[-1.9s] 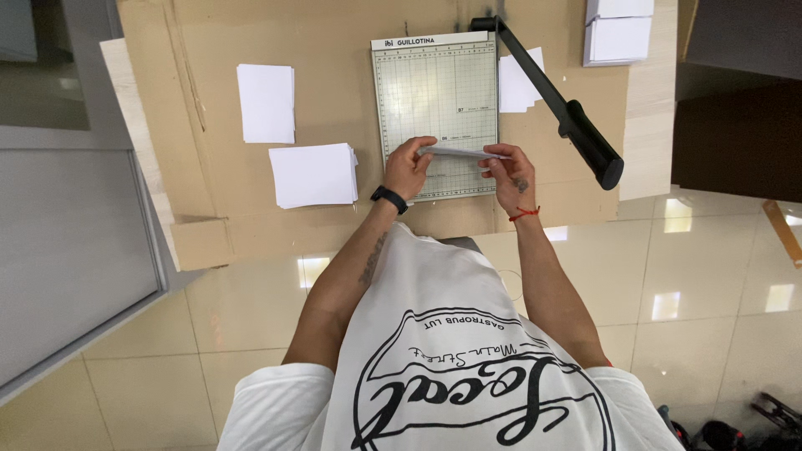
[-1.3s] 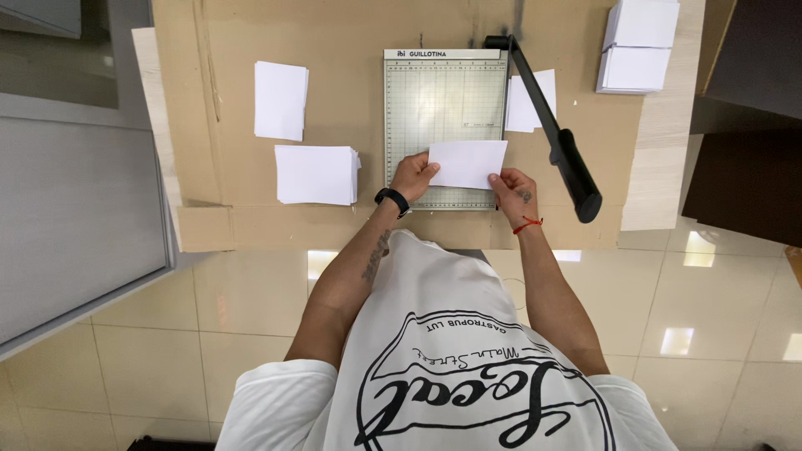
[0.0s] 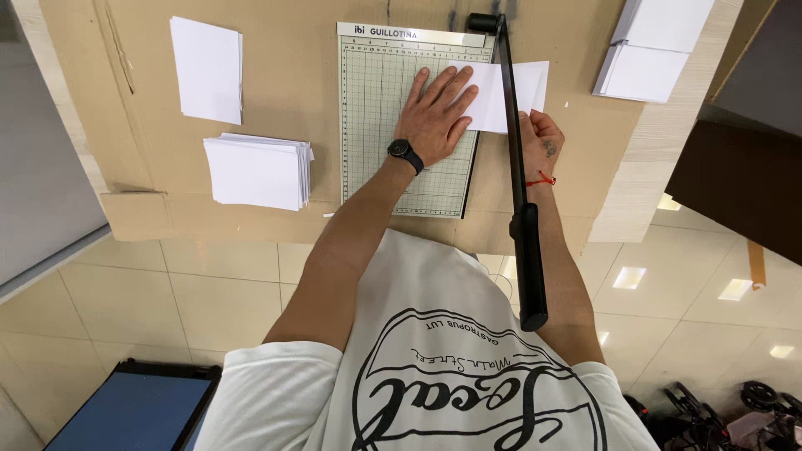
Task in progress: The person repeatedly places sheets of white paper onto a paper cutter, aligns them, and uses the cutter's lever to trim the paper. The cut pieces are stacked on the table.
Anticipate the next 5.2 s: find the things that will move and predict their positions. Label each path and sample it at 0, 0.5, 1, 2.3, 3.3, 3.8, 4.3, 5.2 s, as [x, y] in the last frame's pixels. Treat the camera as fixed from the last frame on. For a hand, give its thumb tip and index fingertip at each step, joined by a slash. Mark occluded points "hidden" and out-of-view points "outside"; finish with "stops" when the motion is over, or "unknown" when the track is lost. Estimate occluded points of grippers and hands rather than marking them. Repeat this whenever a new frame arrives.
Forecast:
black paper cutter lever: [518, 182] [518, 182] [500, 199] [521, 189] [501, 181] stops
left hand: [471, 118]/[477, 86] [471, 120]/[477, 90] [473, 120]/[486, 96] [478, 118]/[493, 92] [470, 120]/[486, 88] [473, 123]/[486, 91] [431, 191]/[438, 163] [243, 228]/[234, 215]
right hand: [521, 109]/[519, 116] [544, 120]/[545, 120] [482, 300]/[507, 251] [505, 266]/[479, 237] [496, 106]/[496, 105] [536, 176]/[532, 185] [462, 216]/[456, 219] [265, 218]/[249, 199]

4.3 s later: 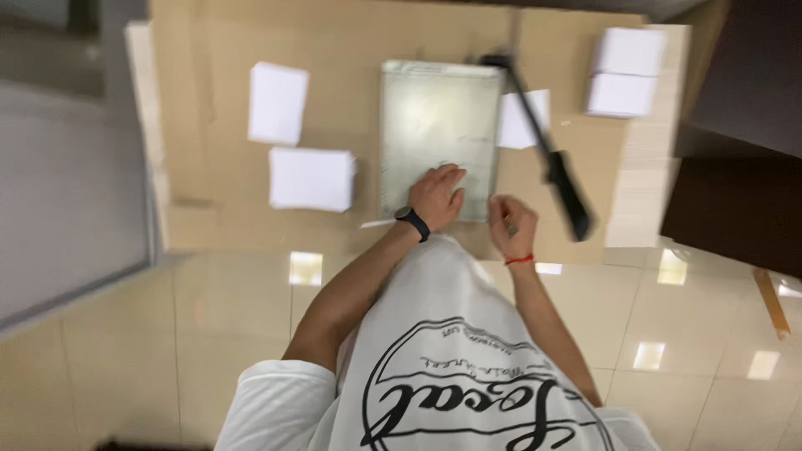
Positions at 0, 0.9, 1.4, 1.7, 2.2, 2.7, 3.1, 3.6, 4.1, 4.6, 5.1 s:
white paper sheet: hidden [288, 173] [281, 176] [285, 175] [279, 175] [296, 184] [405, 187] [449, 180] [458, 194] [499, 123] [503, 113]
left hand: [461, 188]/[466, 164] [291, 224]/[284, 213] [278, 218]/[261, 204] [285, 216]/[272, 196] [279, 208]/[287, 204] [275, 193]/[282, 211] [380, 181]/[387, 180] [426, 172]/[431, 159] [432, 184]/[439, 180] [456, 133]/[463, 119] [482, 130]/[490, 104]
right hand: [493, 199]/[487, 203] [314, 211]/[302, 193] [306, 209]/[297, 187] [306, 212]/[299, 187] [304, 211]/[295, 190] [322, 178]/[321, 156] [431, 185]/[429, 178] [462, 182]/[458, 181] [478, 199]/[479, 197] [517, 145]/[518, 148] [518, 129]/[516, 140]

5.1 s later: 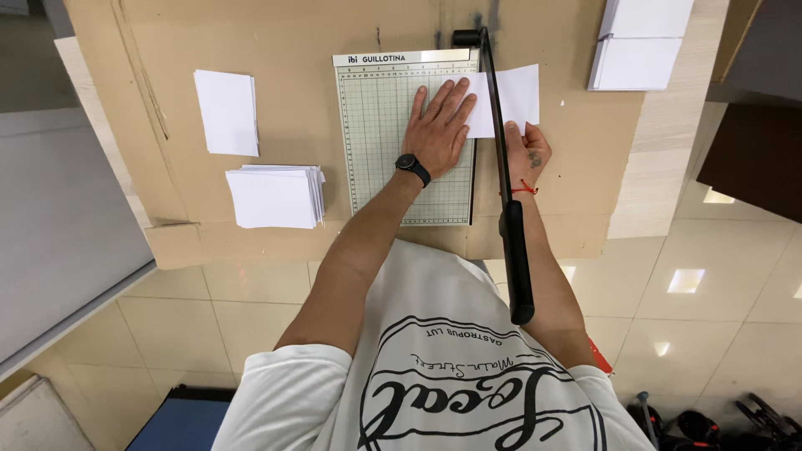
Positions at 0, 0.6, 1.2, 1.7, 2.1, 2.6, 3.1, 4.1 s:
black paper cutter lever: [505, 178] [505, 178] [505, 178] [505, 178] [496, 222] [481, 178] [534, 203] [496, 181]
white paper sheet: [491, 101] [492, 102] [497, 103] [498, 109] [491, 110] [500, 114] stops
left hand: [467, 125]/[475, 93] [465, 126]/[472, 95] [473, 125]/[480, 95] [473, 128]/[482, 99] [469, 130]/[479, 100] [482, 132]/[489, 105] [474, 132]/[487, 106] [476, 139]/[484, 107]
right hand: [510, 120]/[508, 133] [510, 121]/[508, 133] [516, 125]/[516, 129] [531, 137]/[533, 137] [485, 294]/[516, 255] [465, 268]/[469, 266] [471, 354]/[506, 313] [525, 163]/[530, 169]

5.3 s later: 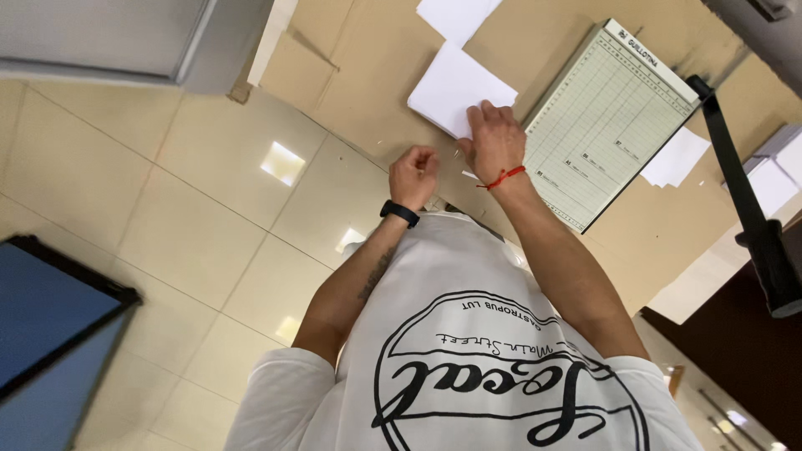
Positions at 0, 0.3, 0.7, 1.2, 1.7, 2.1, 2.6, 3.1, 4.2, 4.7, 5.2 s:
black paper cutter lever: [741, 192] [741, 192] [741, 192] [741, 192] [741, 192] [741, 192] [741, 192] [741, 192] [741, 192] [741, 192] [625, 201]
white paper sheet: [464, 90] [456, 90] [455, 87] [454, 88] [477, 97] [558, 152] [616, 179] [672, 150] [676, 150] stops
left hand: [437, 157]/[436, 153] [428, 135]/[427, 124] [421, 126]/[422, 104] [429, 122]/[431, 113] [444, 109]/[444, 125] [526, 154]/[522, 159] [566, 191]/[564, 186] [647, 144]/[662, 130] [647, 157]/[671, 136] [645, 164]/[669, 144] [649, 162]/[669, 148]
right hand: [459, 143]/[469, 115] [460, 141]/[464, 115] [456, 141]/[467, 108] [457, 138]/[462, 108] [503, 130]/[517, 125] [577, 182]/[575, 184] [641, 197]/[636, 197] [678, 164]/[673, 166] [689, 158]/[683, 159] outside [579, 268]/[576, 273]

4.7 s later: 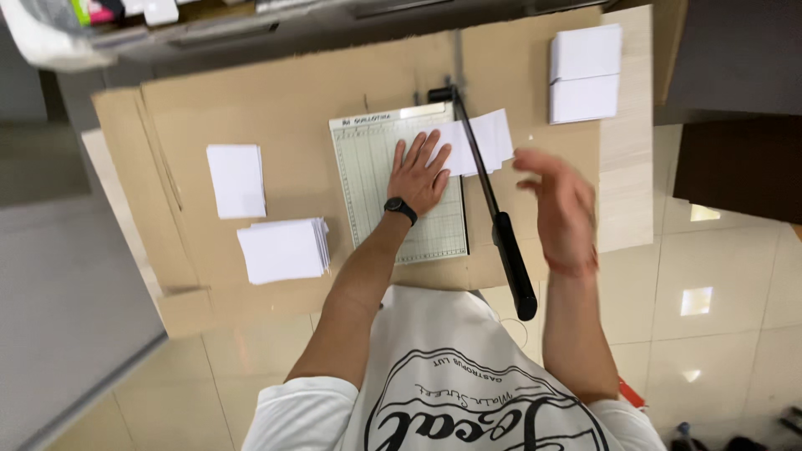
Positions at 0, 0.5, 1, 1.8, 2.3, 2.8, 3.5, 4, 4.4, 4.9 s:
black paper cutter lever: [490, 198] [470, 202] [470, 202] [488, 206] stops
small bunch of cut white paper pieces: [488, 137] [488, 137] [488, 137] [488, 137] [481, 145] [512, 201] [493, 274] [397, 217] [398, 222] [403, 214]
left hand: [452, 170]/[453, 144] [453, 166]/[459, 144] [458, 172]/[462, 149] [455, 177]/[462, 154] [468, 165]/[459, 147] [510, 217]/[520, 183] [475, 276]/[473, 258] [374, 229]/[380, 216] [379, 229]/[386, 221] [387, 227]/[388, 204]
right hand: [565, 162]/[535, 157] [468, 289]/[476, 290] [472, 293]/[476, 290] [455, 170]/[460, 167] [508, 166]/[515, 167] [524, 294]/[522, 300] [505, 290]/[509, 284] [404, 234]/[407, 217] [411, 220]/[403, 219] [398, 229]/[407, 204]

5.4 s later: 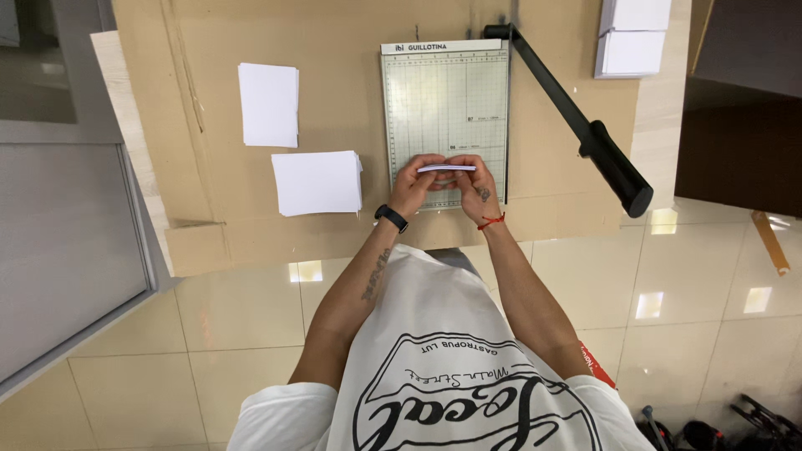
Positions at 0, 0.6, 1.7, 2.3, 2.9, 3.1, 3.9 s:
small bunch of cut white paper pieces: [446, 168] [440, 170] [620, 99] [626, 66] [616, 69] [618, 67] [609, 67]
left hand: [436, 167]/[445, 152] [430, 176]/[440, 166] [611, 102]/[597, 103] [620, 69]/[611, 67] [618, 73]/[598, 54] [616, 74]/[594, 55] [581, 194]/[565, 177]
right hand: [457, 167]/[452, 155] [456, 170]/[450, 162] [639, 102]/[643, 94] [653, 66]/[664, 55] [647, 66]/[647, 56] [651, 62]/[654, 51] [602, 114]/[605, 104]

